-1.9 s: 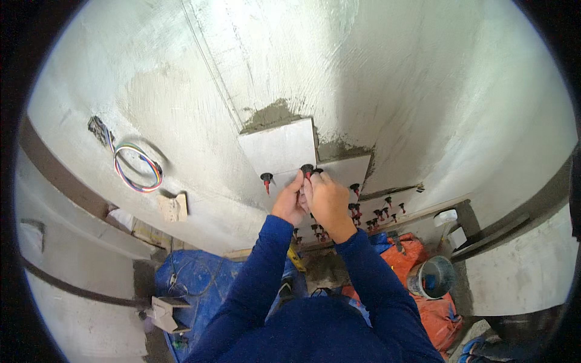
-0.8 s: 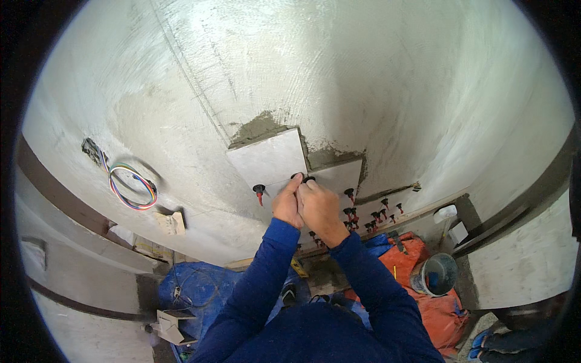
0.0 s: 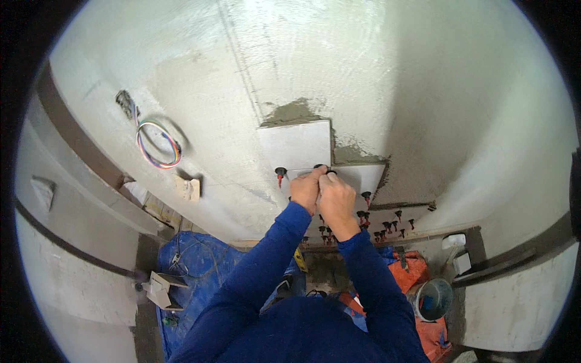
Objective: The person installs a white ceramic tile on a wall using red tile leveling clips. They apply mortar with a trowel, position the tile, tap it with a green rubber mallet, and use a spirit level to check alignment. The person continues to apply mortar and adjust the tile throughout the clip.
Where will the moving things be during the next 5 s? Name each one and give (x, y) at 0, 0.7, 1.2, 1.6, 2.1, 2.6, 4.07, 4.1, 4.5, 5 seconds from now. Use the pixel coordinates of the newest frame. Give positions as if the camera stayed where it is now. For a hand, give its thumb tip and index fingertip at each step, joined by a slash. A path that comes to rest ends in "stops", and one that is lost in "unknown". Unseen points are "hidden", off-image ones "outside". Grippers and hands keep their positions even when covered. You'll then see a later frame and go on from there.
left hand: (321, 166)/(326, 174) (290, 207)/(294, 212) (244, 226)/(248, 227) (258, 217)/(262, 215) (250, 217)/(253, 217) (251, 181)/(252, 177) (265, 141)/(260, 139) stops
right hand: (321, 185)/(323, 185) (324, 189)/(334, 189) (326, 184)/(348, 173) (331, 177)/(351, 168) (326, 174)/(346, 169) (319, 174)/(336, 164) (331, 174)/(339, 168) (331, 174)/(338, 169) (332, 170)/(340, 165) (335, 171)/(342, 166)

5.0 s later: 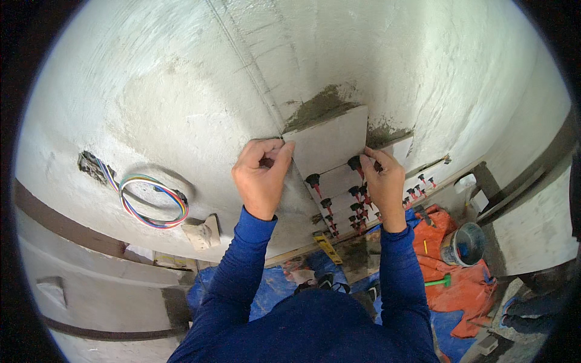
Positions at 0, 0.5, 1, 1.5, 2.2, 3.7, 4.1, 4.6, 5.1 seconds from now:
white ceramic tile: (329, 143) (330, 141) (330, 140) (328, 141) (329, 141) (318, 144) (313, 145) (307, 143) (306, 143)
left hand: (288, 147)/(279, 146) (289, 144)/(281, 144) (288, 140)/(279, 143) (284, 133)/(279, 137) (283, 135)/(278, 139) (286, 153)/(278, 151) stops
right hand: (366, 158)/(370, 150) (363, 156)/(367, 148) (373, 134)/(376, 125) (362, 108)/(365, 105) (359, 106)/(364, 104) (356, 111)/(363, 108) (354, 110)/(360, 109) (362, 136)/(371, 134) (357, 140)/(368, 141)

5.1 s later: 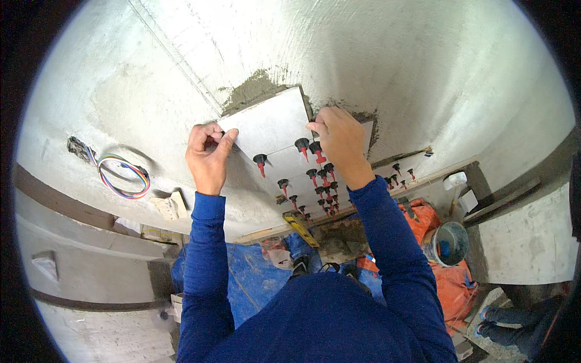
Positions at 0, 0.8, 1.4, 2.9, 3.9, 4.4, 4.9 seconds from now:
green rubber mallet: (426, 277) (426, 277) (426, 277) (426, 277) (426, 277) (413, 280) (432, 273)
left hand: (235, 134)/(223, 134) (307, 139)/(310, 147) (302, 141)/(303, 151) (236, 166)/(234, 162) (211, 163)/(185, 143) (234, 138)/(226, 114) (177, 179)/(171, 145)
right hand: (309, 122)/(322, 124) (308, 160)/(313, 159) (304, 161)/(307, 161) (355, 147)/(360, 144) (384, 294)/(384, 295) (380, 278)/(384, 281) (404, 276)/(404, 277)

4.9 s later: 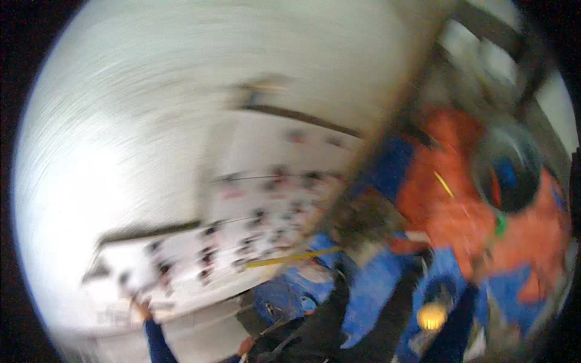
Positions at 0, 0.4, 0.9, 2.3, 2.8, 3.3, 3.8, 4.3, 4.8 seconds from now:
green rubber mallet: (497, 232) (434, 266) (232, 314) (153, 254) (151, 247) (154, 238) (150, 239) (154, 242) (148, 260)
left hand: (149, 296)/(129, 285) (154, 295)/(136, 287) (101, 302)/(96, 300) (78, 295)/(77, 294) (77, 295)/(77, 296) (77, 296)/(76, 296) (76, 295)/(76, 296) (76, 294)/(77, 296) (77, 293)/(79, 292)
right hand: (456, 249)/(460, 247) (419, 266)/(421, 260) (184, 333)/(182, 312) (138, 310)/(135, 287) (137, 310)/(136, 294) (139, 309)/(132, 282) (139, 310)/(133, 289) (144, 312)/(136, 288) (140, 322)/(138, 313)

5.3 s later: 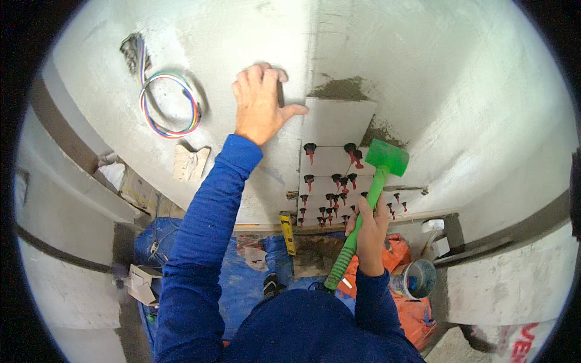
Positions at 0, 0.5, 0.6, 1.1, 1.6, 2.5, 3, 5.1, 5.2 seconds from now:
green rubber mallet: (379, 181) (374, 178) (376, 178) (374, 173) (344, 152) (342, 155) (337, 152) (355, 174) (357, 174)
left hand: (300, 106)/(282, 77) (293, 106)/(276, 76) (294, 105)/(277, 75) (294, 107)/(279, 79) (297, 108)/(280, 77) (299, 107)/(281, 78) (300, 108)/(279, 76) (282, 163)/(273, 156) (278, 166)/(273, 159)
right hand: (363, 198)/(363, 193) (361, 196)/(364, 183) (362, 193)/(366, 180) (357, 198)/(375, 176) (342, 180)/(354, 157) (346, 185)/(355, 162) (343, 183)/(352, 158) (335, 188)/(359, 179) (338, 186)/(362, 177)

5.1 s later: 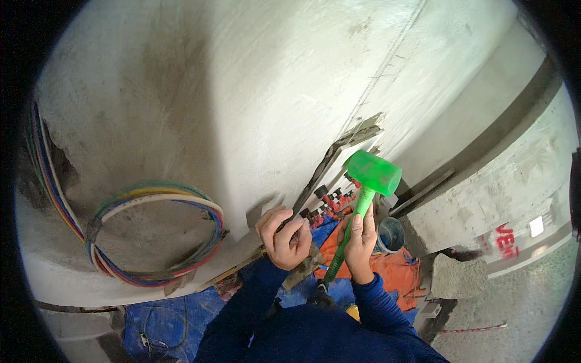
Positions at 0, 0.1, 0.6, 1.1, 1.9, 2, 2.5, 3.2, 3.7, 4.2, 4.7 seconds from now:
green rubber mallet: (366, 195) (368, 194) (371, 194) (368, 191) (346, 185) (347, 185) (358, 180) (385, 217) (376, 235) (372, 227) (379, 202)
left hand: (307, 218)/(301, 218) (292, 220)/(291, 217) (286, 212)/(288, 210) (282, 210)/(285, 208) (275, 198)/(267, 196) (279, 194)/(270, 192) (277, 173)/(270, 169) (271, 170)/(264, 167) (279, 172)/(252, 169) (289, 168)/(244, 167) (295, 167)/(246, 166)
right hand: (357, 216)/(367, 196) (360, 213)/(369, 194) (364, 214)/(369, 194) (360, 216)/(368, 196) (347, 214)/(349, 191) (351, 214)/(350, 190) (363, 203)/(356, 179) (389, 233)/(388, 216) (379, 250)/(377, 239) (377, 244)/(373, 230) (383, 222)/(377, 205)

